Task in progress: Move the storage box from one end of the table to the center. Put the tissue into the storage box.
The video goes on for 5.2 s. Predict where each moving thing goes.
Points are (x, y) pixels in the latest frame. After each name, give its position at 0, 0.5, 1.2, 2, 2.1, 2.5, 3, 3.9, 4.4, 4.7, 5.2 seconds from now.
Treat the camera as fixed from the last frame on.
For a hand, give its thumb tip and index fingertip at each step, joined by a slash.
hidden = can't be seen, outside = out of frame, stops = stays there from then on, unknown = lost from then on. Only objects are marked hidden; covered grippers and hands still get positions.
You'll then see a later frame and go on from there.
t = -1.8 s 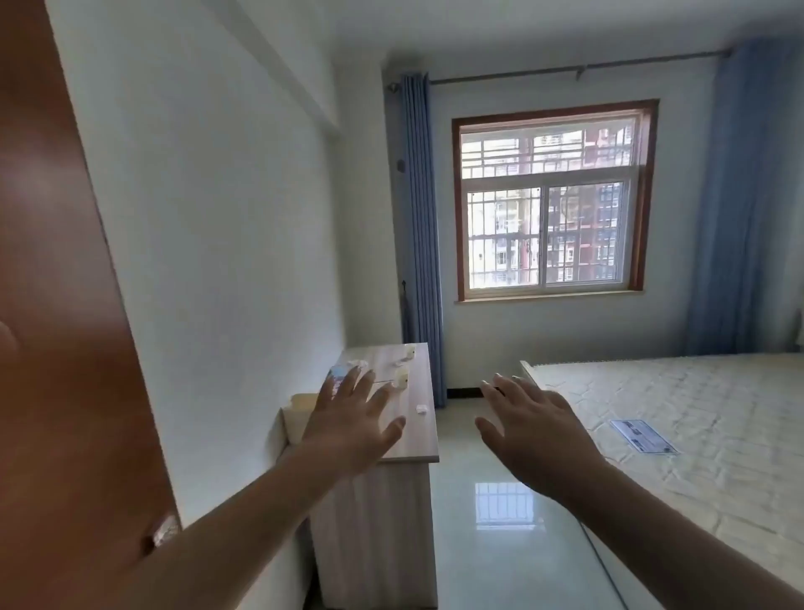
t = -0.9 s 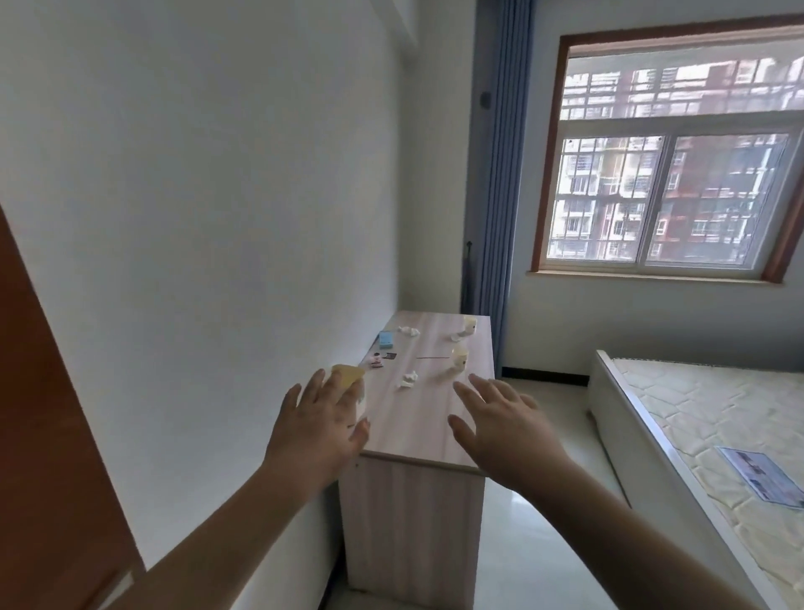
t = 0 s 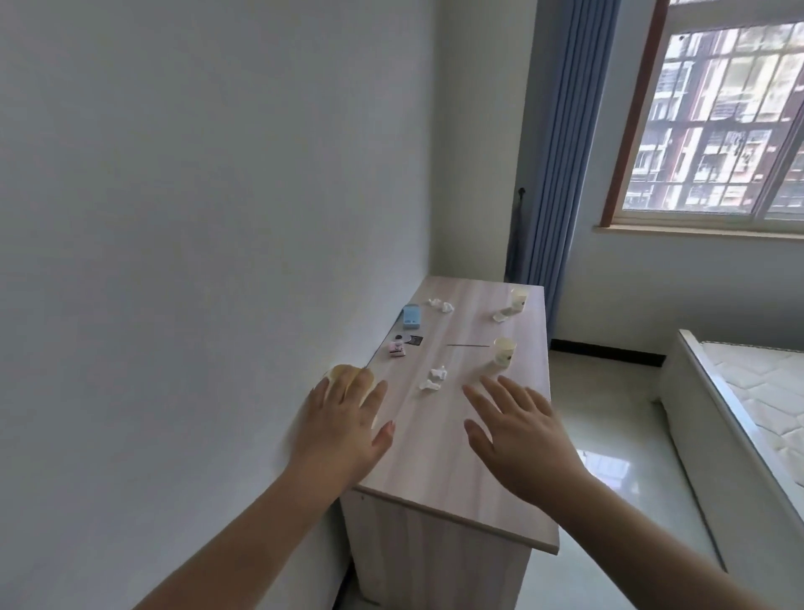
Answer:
cream square storage box: (345, 377) (345, 377) (345, 377) (347, 392) (349, 391) (371, 387) (395, 400) (436, 395) (461, 390) (449, 383) (418, 370)
crumpled white tissue: (530, 420) (530, 420) (530, 420) (530, 420) (530, 420) (530, 420) (530, 420) (530, 420) (527, 420) (523, 425) (479, 401)
left hand: (391, 414)/(384, 371) (348, 403)/(341, 375) (323, 415)/(317, 397) (326, 401)/(313, 407) (326, 398)/(313, 404) (352, 387)/(342, 386) (372, 389)/(369, 395) (415, 384)/(416, 396) (441, 381)/(438, 392) (429, 381)/(424, 386) (399, 366)/(394, 377)
right hand: (467, 416)/(466, 381) (398, 378)/(399, 355) (356, 384)/(364, 363) (368, 394)/(369, 379) (370, 395)/(370, 382) (394, 399)/(392, 387) (420, 397)/(410, 383) (496, 425)/(497, 425) (529, 420)/(531, 410) (529, 422)/(525, 414) (479, 395)/(480, 396)

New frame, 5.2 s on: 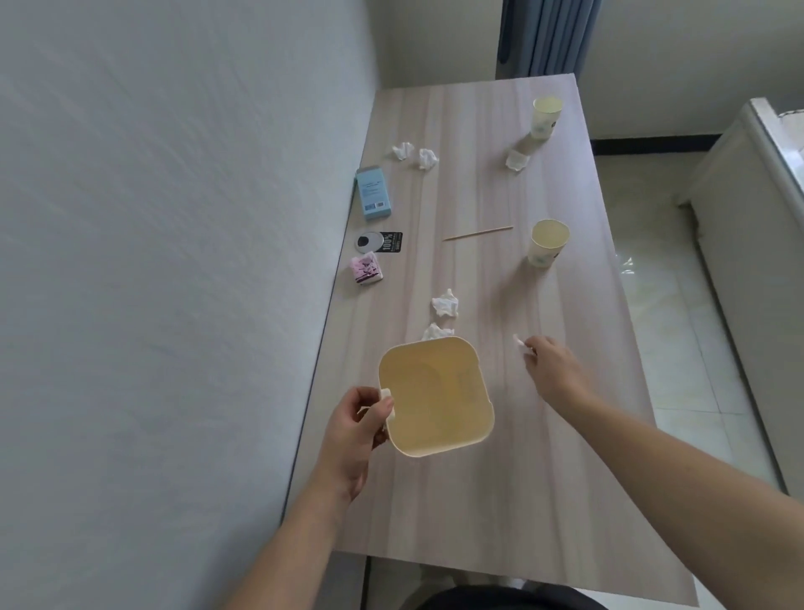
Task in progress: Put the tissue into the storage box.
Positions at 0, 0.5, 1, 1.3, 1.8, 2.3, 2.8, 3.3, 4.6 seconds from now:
cream square storage box: (436, 395) (382, 380) (373, 365) (379, 359) (386, 365) (430, 385) (506, 435) outside outside
crumpled white tissue: (445, 303) (445, 303) (445, 303) (446, 302) (460, 335) (462, 373) hidden hidden hidden
left hand: (395, 401)/(389, 403) (342, 391)/(341, 393) (334, 376)/(335, 381) (337, 370)/(339, 374) (348, 378)/(348, 383) (392, 386)/(390, 388) (464, 431)/(457, 422) outside/(705, 595) outside
right hand: (529, 353)/(529, 350) (439, 345)/(443, 348) (447, 328)/(445, 299) (455, 323)/(451, 311) (461, 343)/(462, 338) (474, 386)/(449, 368) (531, 471)/(513, 431) outside outside

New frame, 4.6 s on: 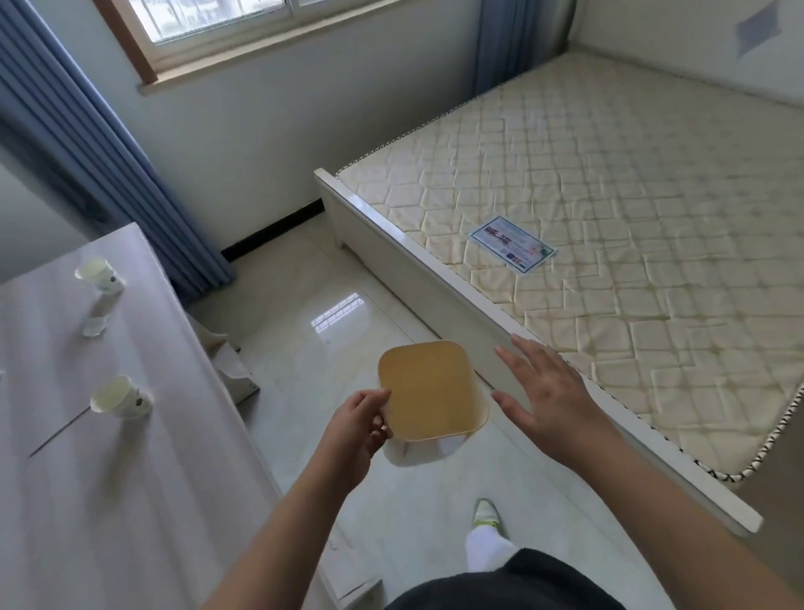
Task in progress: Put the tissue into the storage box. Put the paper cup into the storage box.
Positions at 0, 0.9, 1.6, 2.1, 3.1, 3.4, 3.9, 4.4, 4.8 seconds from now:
cream square storage box: (431, 396) (332, 317) (225, 285) (184, 304) (111, 472) (86, 456) (82, 448) (88, 457) (80, 454)
printed paper cup: (121, 397) (121, 397) (121, 397) (121, 397) (121, 397) (115, 404) outside (96, 457) (113, 470)
left hand: (389, 394)/(391, 403) (303, 337)/(305, 344) (198, 300)/(203, 316) (166, 327)/(169, 332) (116, 517)/(115, 513) (85, 489)/(97, 494) (74, 482)/(88, 489) (88, 492)/(99, 499) (86, 495)/(92, 498)
right hand: (498, 391)/(499, 345) (352, 279)/(341, 251) (232, 233)/(225, 226) (172, 246)/(153, 242) (115, 403)/(51, 410) (121, 389)/(85, 416) outside (114, 443)/(54, 481) (124, 463)/(70, 497)

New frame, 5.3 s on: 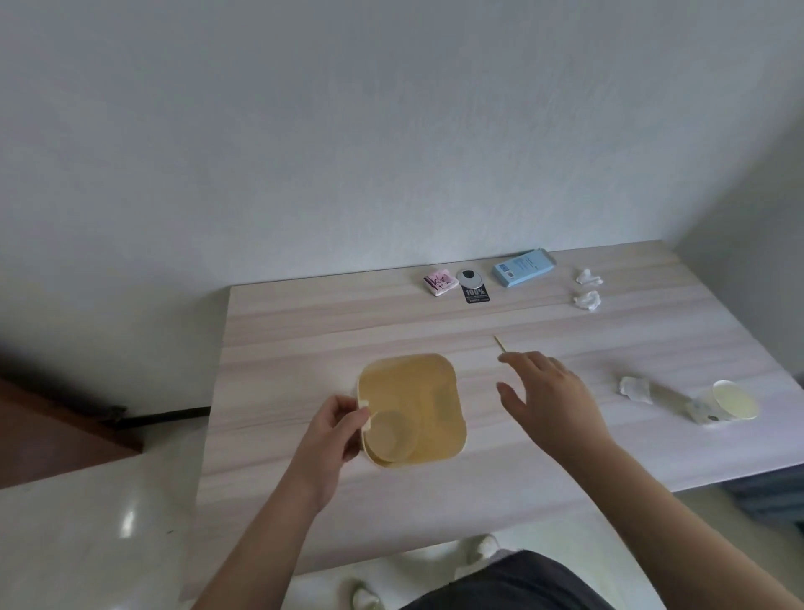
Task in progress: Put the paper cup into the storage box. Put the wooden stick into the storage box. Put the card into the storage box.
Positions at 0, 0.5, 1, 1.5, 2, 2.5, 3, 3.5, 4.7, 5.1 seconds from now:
cream square storage box: (412, 410) (462, 380) (464, 378) (474, 371) (442, 378) (432, 392) (418, 404) (425, 394) (427, 330) (433, 341)
printed paper cup: (391, 435) (440, 406) (451, 406) (458, 399) (424, 405) (416, 412) (399, 428) (406, 418) (417, 357) (423, 369)
thin wooden stick: (502, 346) (502, 346) (509, 362) (523, 375) (482, 350) (417, 382) (427, 422) (431, 412) (435, 343) (404, 351)
small pink card pack: (440, 282) (440, 282) (440, 282) (440, 282) (440, 282) (440, 282) (440, 282) (440, 282) (438, 283) (456, 325)
left hand: (366, 411)/(363, 414) (425, 386)/(415, 391) (429, 393)/(426, 395) (443, 383)/(433, 385) (404, 386)/(396, 392) (398, 394)/(388, 399) (380, 410)/(372, 413) (385, 400)/(378, 403) (397, 344)/(390, 351) (403, 356)/(397, 362)
right hand: (502, 386)/(502, 359) (539, 376)/(541, 360) (540, 381)/(533, 378) (555, 397)/(549, 398) (531, 367)/(532, 366) (439, 372)/(439, 371) (426, 369)/(433, 369) (484, 336)/(487, 332) (454, 300)/(435, 276) (469, 331)/(454, 317)

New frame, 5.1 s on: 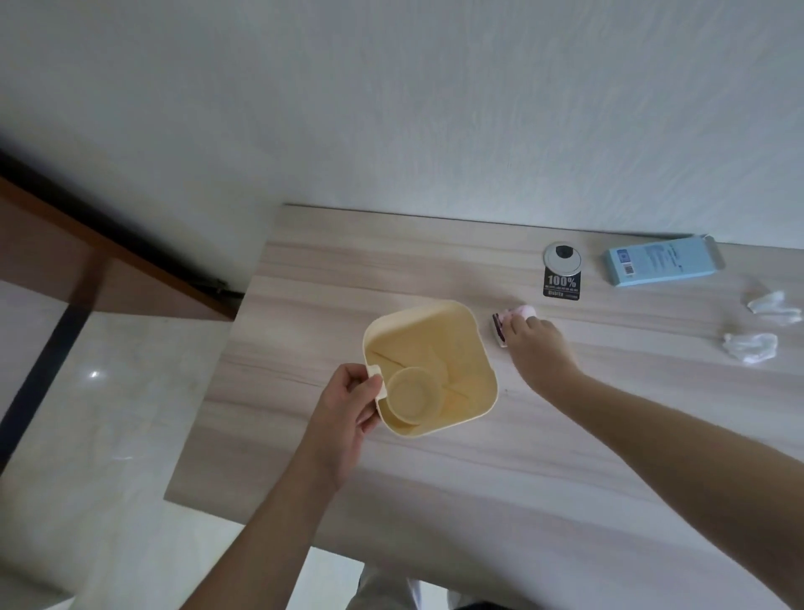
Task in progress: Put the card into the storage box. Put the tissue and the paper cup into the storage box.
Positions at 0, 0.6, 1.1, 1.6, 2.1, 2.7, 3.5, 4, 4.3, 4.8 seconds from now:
cream square storage box: (431, 369) (420, 431) (416, 472) (415, 561) (481, 592) outside (712, 574) (732, 520) (718, 475) (751, 486)
printed paper cup: (413, 394) (405, 458) (385, 497) (381, 571) outside outside (659, 574) (689, 536) (684, 498) (717, 506)
thin wooden stick: (396, 363) (385, 418) (374, 457) hidden hidden outside hidden hidden hidden hidden
small pink card pack: (511, 323) (525, 411) (561, 488) (439, 539) (501, 591) outside (727, 566) (750, 518) (734, 472) (763, 479)
flat white tissue piece: (758, 515) (758, 515) (758, 515) (758, 515) (758, 515) (758, 515) (758, 515) (740, 512) (715, 508) outside
left hand: (378, 380)/(374, 381) (364, 437)/(363, 440) (361, 468)/(356, 465) (366, 545)/(360, 525) (427, 574)/(420, 565) outside (652, 545)/(626, 520) (672, 500)/(654, 491) (665, 469)/(643, 460) (694, 475)/(679, 470)
right hand: (523, 339)/(511, 313) (526, 431)/(536, 406) (534, 490)/(585, 496) (421, 585)/(451, 550) outside outside outside (792, 549)/(777, 487) (769, 536)/(757, 499) outside

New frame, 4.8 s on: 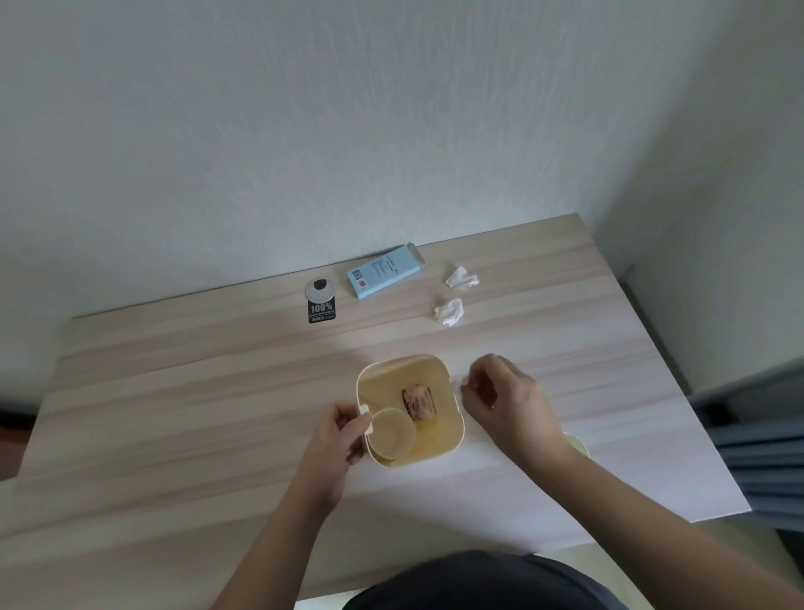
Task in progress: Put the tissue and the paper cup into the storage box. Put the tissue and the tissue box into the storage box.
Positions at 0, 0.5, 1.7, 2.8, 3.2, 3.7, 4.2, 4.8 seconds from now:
cream square storage box: (410, 410) (424, 403) (427, 427) (345, 476) (358, 427) (392, 348) (404, 327) (395, 341)
printed paper cup: (391, 434) (403, 428) (402, 456) hidden hidden hidden hidden hidden
small pink card pack: (418, 402) (434, 397) (429, 419) (349, 468) (368, 420) (407, 343) (417, 320) (406, 334)
flat white tissue piece: (466, 381) (420, 433) (421, 455) hidden hidden hidden hidden hidden
printed paper cup: (575, 445) (575, 445) (492, 415) (332, 494) (343, 446) (385, 373) (397, 351) (388, 364)
left hand: (367, 418)/(365, 419) (383, 409)/(379, 413) (383, 434)/(377, 435) (298, 479)/(292, 479) (313, 428)/(308, 428) (351, 360)/(347, 365) (365, 340)/(363, 347) (357, 353)/(354, 358)
right hand: (469, 387)/(477, 388) (522, 389)/(516, 378) (487, 466)/(494, 381) (327, 503)/(333, 451) (442, 403)/(448, 369) (456, 321)/(447, 296) (448, 332)/(441, 314) (463, 288)/(460, 289)

